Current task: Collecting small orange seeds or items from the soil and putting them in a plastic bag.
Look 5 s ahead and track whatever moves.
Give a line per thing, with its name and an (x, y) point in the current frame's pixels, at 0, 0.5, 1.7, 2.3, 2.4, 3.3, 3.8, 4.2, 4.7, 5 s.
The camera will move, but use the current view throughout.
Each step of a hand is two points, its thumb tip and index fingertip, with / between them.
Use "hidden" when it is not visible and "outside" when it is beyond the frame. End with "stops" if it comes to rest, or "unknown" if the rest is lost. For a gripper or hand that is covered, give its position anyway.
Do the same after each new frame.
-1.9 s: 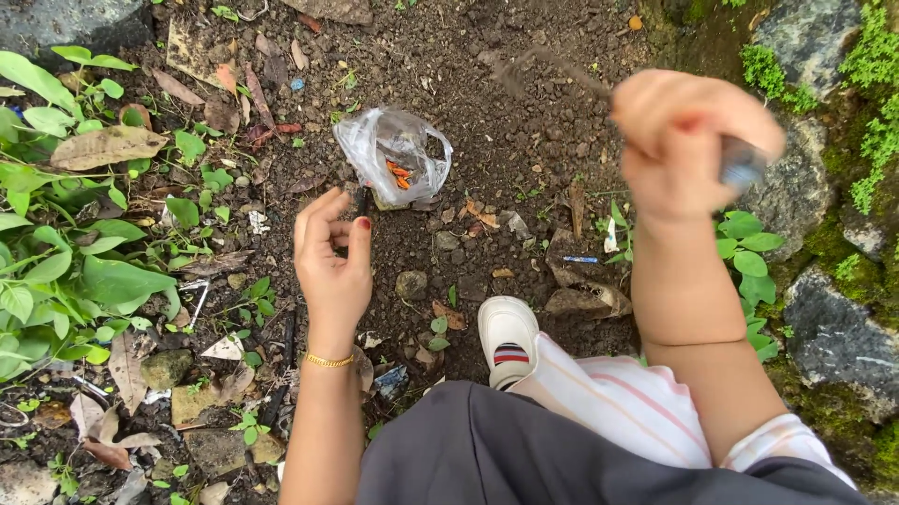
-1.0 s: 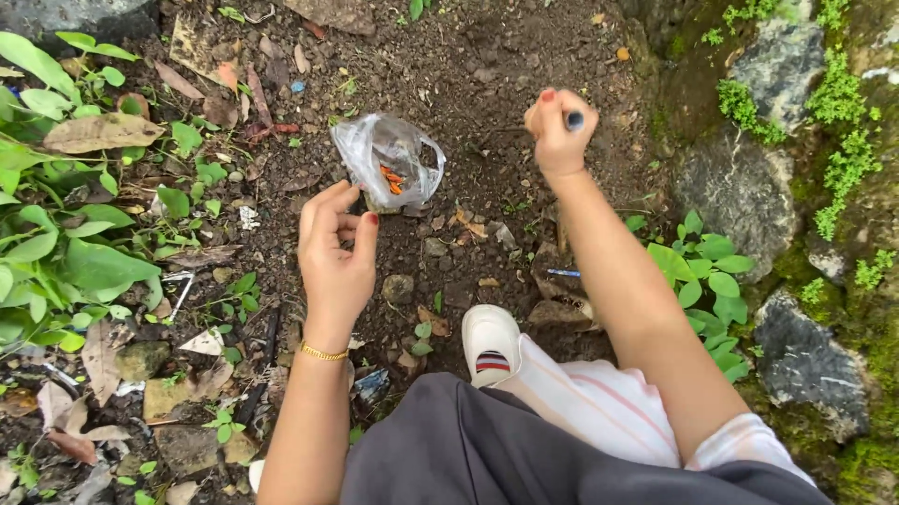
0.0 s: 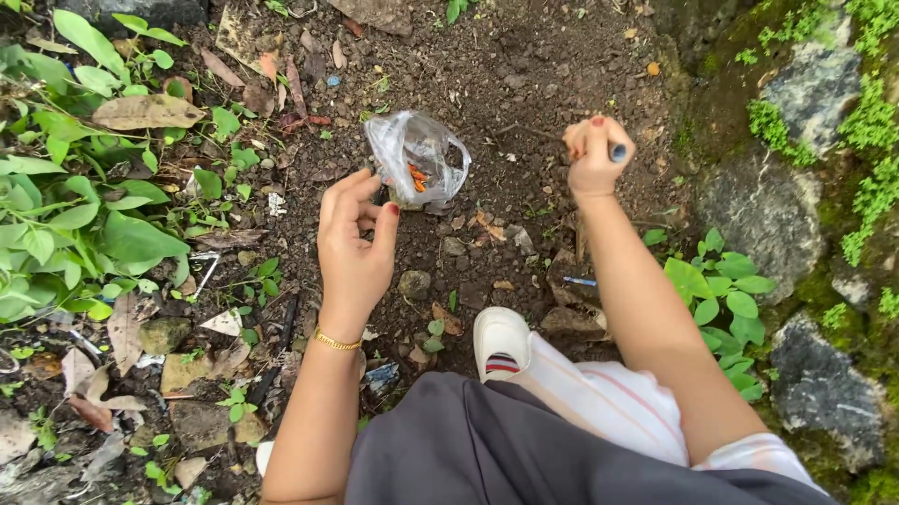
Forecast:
small metal hand rake: (566, 139) (600, 82) (561, 148) (517, 164) (520, 161) (513, 146) (526, 166) (520, 157) (520, 110) (502, 139)
right hand: (594, 115)/(582, 147) (650, 56)/(628, 95) (576, 179)/(575, 153) (528, 195)/(525, 178) (533, 196)/(531, 179) (518, 178)/(520, 160) (533, 196)/(533, 183) (528, 185)/(527, 171) (528, 144)/(524, 128) (505, 172)/(506, 157)

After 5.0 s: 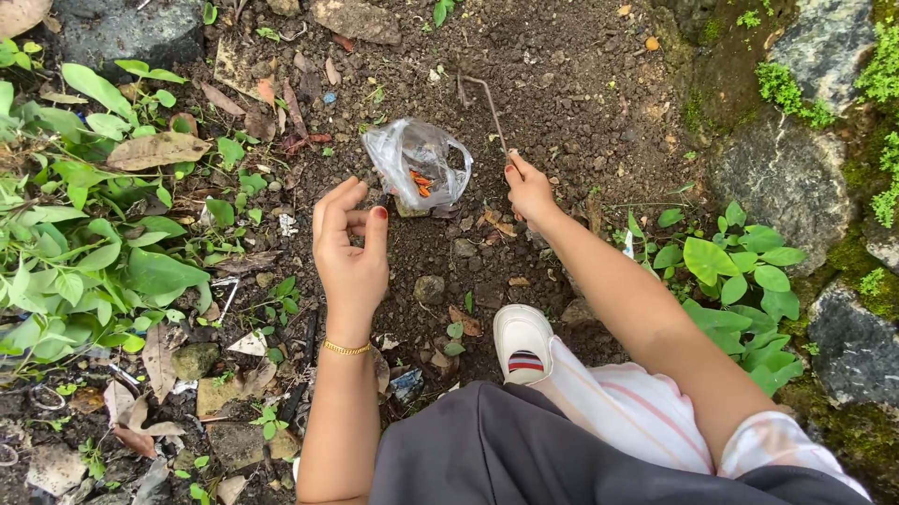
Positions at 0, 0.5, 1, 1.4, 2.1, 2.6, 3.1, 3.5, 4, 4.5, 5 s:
small metal hand rake: (501, 137) (532, 123) (533, 131) (531, 165) (505, 116) (511, 135) (523, 147) (603, 135) (601, 117) (588, 85) (575, 55)
left hand: (377, 211)/(365, 189) (360, 214)/(345, 193) (364, 217)/(349, 196) (367, 211)/(351, 188) (375, 215)/(361, 193) (375, 213)/(362, 191) (375, 210)/(362, 187) (372, 205)/(358, 184) (387, 200)/(372, 178) (399, 189)/(389, 167) (396, 192)/(385, 172)
right hand: (508, 170)/(508, 155) (541, 153)/(535, 137) (541, 155)/(538, 142) (547, 188)/(541, 175) (516, 137)/(507, 125) (521, 155)/(516, 143) (537, 169)/(530, 156) (607, 152)/(609, 138) (603, 136)/(604, 124) (596, 106)/(593, 97) (588, 74)/(585, 62)

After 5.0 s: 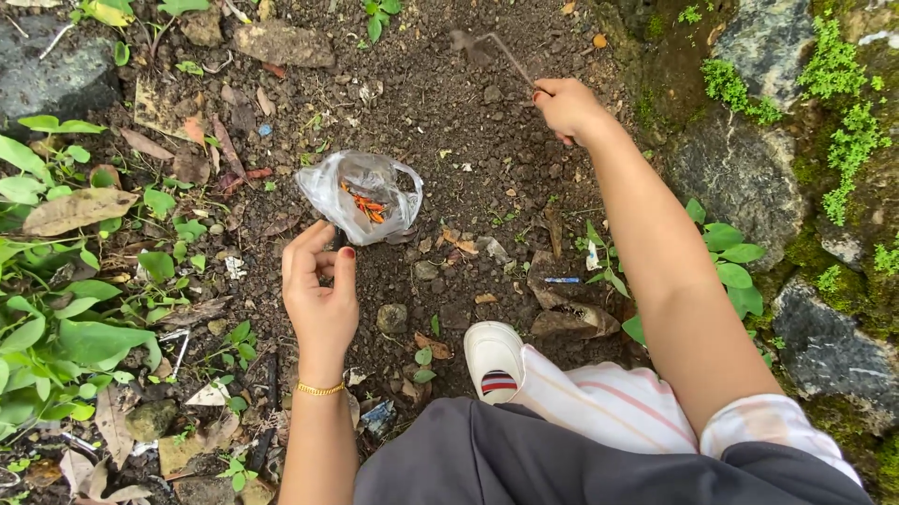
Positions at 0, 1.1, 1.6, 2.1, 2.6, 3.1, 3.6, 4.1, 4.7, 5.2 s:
small metal hand rake: (524, 76) (541, 172) (515, 179) (512, 204) (522, 185) (517, 185) (509, 193) (510, 196) (533, 200) (515, 144)
left hand: (346, 250)/(331, 231) (326, 268)/(309, 247) (337, 272)/(321, 252) (332, 275)/(315, 256) (318, 278)/(300, 257) (311, 281)/(292, 262) (308, 283)/(290, 262) (304, 286)/(287, 267) (308, 283)/(289, 265) (326, 266)/(310, 248)
right hand: (539, 95)/(535, 81) (541, 196)/(544, 184) (518, 211)/(520, 191) (512, 236)/(517, 216) (548, 213)/(545, 190) (545, 205)/(540, 181) (534, 213)/(527, 190) (538, 217)/(529, 196) (561, 211)/(543, 183) (517, 97)/(529, 124)

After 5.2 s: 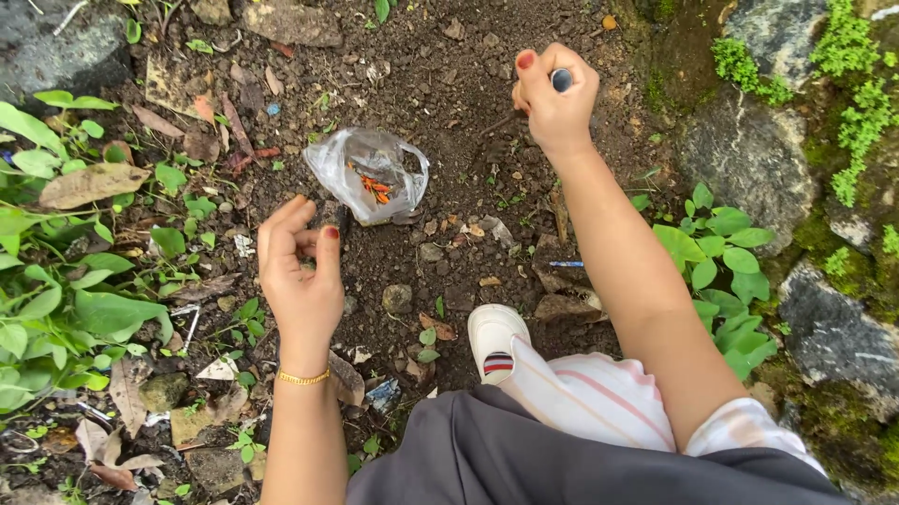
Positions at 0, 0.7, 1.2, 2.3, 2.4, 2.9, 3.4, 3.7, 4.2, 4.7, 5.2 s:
small metal hand rake: (520, 111) (533, 80) (530, 86) (499, 88) (504, 95) (491, 92) (500, 82) (507, 109) (508, 85) (544, 67) (497, 38)
left hand: (327, 229)/(311, 209) (348, 224)/(333, 207) (352, 220)/(336, 203) (334, 235)/(316, 218) (333, 233)/(316, 218) (334, 231)/(316, 214) (333, 234)/(316, 216) (332, 231)/(316, 214) (326, 231)/(311, 212) (331, 235)/(315, 218) (337, 233)/(320, 215)
right hand: (523, 61)/(535, 90) (588, 9)/(576, 49) (606, 19)/(592, 56) (535, 41)/(537, 79) (543, 37)/(539, 77) (515, 60)/(520, 93) (524, 70)/(526, 101) (527, 77)/(530, 102) (545, 91)/(551, 106) (631, 50)/(619, 56) outside

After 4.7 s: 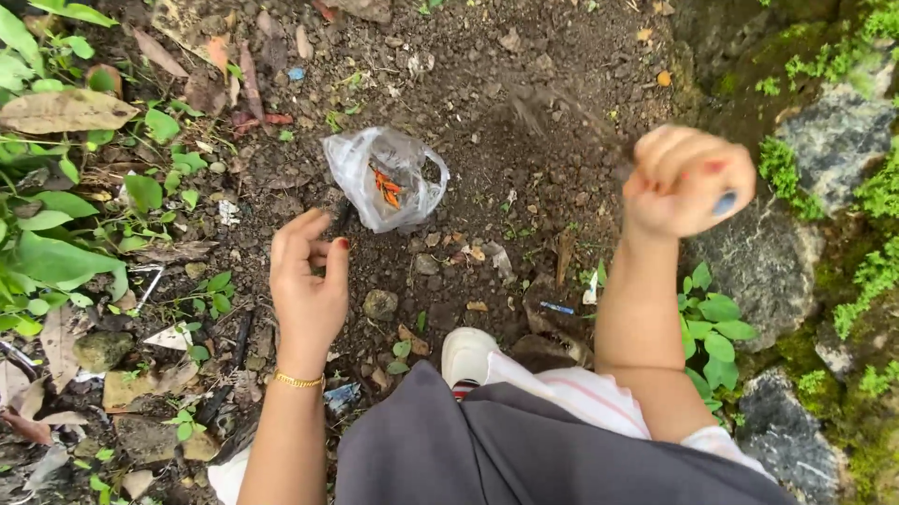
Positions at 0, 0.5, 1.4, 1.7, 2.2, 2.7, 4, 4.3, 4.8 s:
small metal hand rake: (615, 142) (566, 77) (568, 41) (539, 53) (528, 134) (485, 149) (579, 182) (578, 151) (587, 161)
left hand: (342, 241)/(330, 220) (349, 240)/(336, 218) (271, 251)/(254, 227) (233, 266)/(215, 243) (266, 276)/(253, 251) (250, 248)/(235, 218) (379, 157)/(374, 139) (447, 102)/(445, 81) (434, 97)/(433, 99)
right hand: (710, 158)/(697, 161) (659, 41)/(627, 48) (560, 43)/(564, 26) (533, 67)/(529, 48) (521, 136)/(518, 121) (489, 162)/(491, 148) (549, 249)/(551, 246) (552, 233)/(554, 227) (559, 232)/(564, 227)

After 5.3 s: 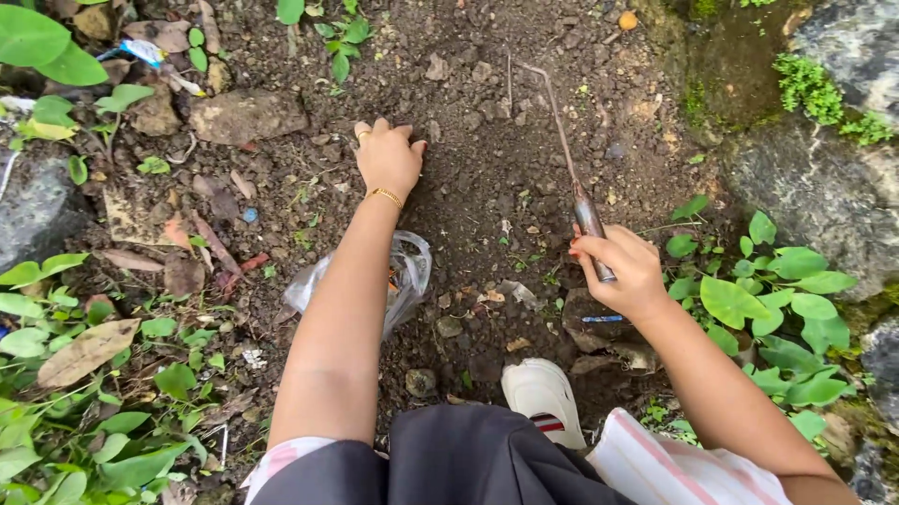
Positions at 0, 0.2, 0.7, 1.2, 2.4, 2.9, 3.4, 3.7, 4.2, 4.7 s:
small metal hand rake: (570, 161) (591, 160) (578, 166) (574, 170) (479, 193) (464, 141) (528, 110) (470, 102) (508, 74) (489, 95)
left hand: (420, 143)/(410, 130) (405, 140)/(396, 137) (394, 157)/(388, 156) (345, 163)/(353, 164) (289, 394)/(255, 386) (296, 406)/(267, 399) (306, 411)/(280, 406) (332, 386)/(308, 378) (330, 382)/(305, 374) (322, 394)/(296, 388)
right hand: (576, 248)/(576, 243) (589, 245)/(593, 241) (580, 243)/(586, 238) (577, 244)/(584, 239) (473, 188)/(490, 205) (483, 102)/(489, 139) (575, 23)/(562, 73) (492, 46)/(495, 94) outside/(531, 21) (497, 27)/(495, 61)

